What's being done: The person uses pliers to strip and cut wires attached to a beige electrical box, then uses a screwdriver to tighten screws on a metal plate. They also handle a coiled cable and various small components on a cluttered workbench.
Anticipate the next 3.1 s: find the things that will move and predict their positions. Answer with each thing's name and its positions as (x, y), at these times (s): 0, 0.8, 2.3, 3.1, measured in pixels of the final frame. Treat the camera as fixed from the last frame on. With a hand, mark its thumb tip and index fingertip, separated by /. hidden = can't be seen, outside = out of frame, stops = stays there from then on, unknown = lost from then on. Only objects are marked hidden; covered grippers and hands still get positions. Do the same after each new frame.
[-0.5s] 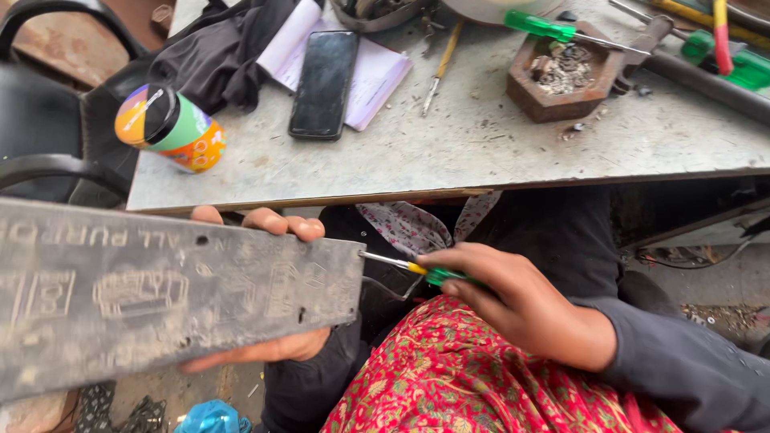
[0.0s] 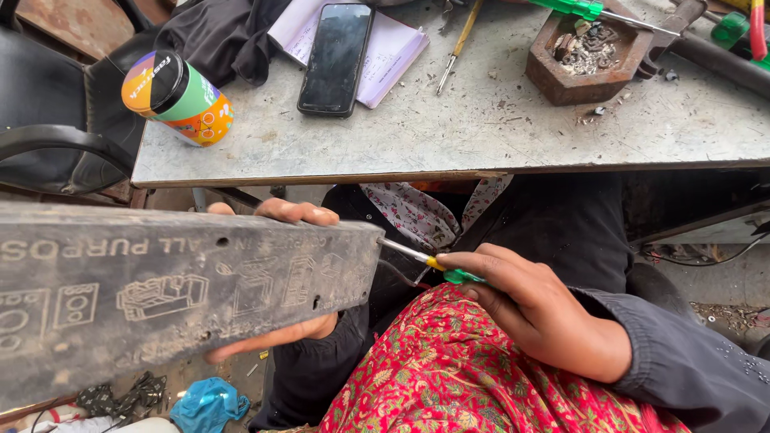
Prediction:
long gray electrical box: (174, 289) (189, 240) (363, 142) (329, 137)
green-handled screwdriver with yellow collar: (437, 263) (429, 280) (456, 278) (456, 277)
left hand: (186, 362)/(183, 225) (146, 313)/(220, 199) (379, 273)/(407, 202) (368, 263)/(394, 192)
right hand: (476, 292)/(449, 253) (481, 315)/(436, 270) (477, 301)/(453, 271) (477, 300)/(460, 271)

